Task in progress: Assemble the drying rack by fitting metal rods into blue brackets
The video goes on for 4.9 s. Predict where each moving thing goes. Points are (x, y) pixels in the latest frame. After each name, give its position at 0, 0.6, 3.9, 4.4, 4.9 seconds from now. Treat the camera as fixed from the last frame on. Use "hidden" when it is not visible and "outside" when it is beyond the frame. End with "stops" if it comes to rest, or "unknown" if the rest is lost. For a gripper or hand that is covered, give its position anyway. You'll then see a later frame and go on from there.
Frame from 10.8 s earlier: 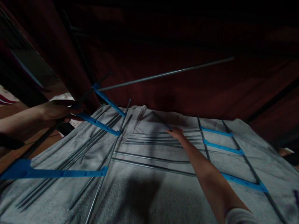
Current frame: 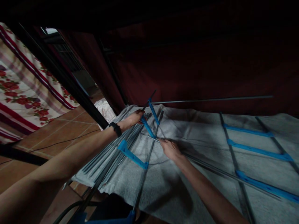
metal rod: (210, 168) (185, 165) (183, 169) stops
metal rod: hidden hidden hidden (166, 153) (213, 157)

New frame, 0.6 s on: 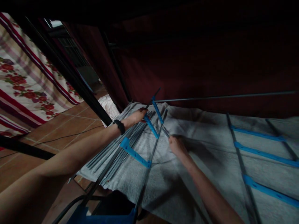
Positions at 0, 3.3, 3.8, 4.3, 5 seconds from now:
rack side frame with blue brackets: (142, 142) hidden hidden (144, 136) (145, 136)
metal rod: hidden hidden (170, 153) (218, 159) (215, 148)

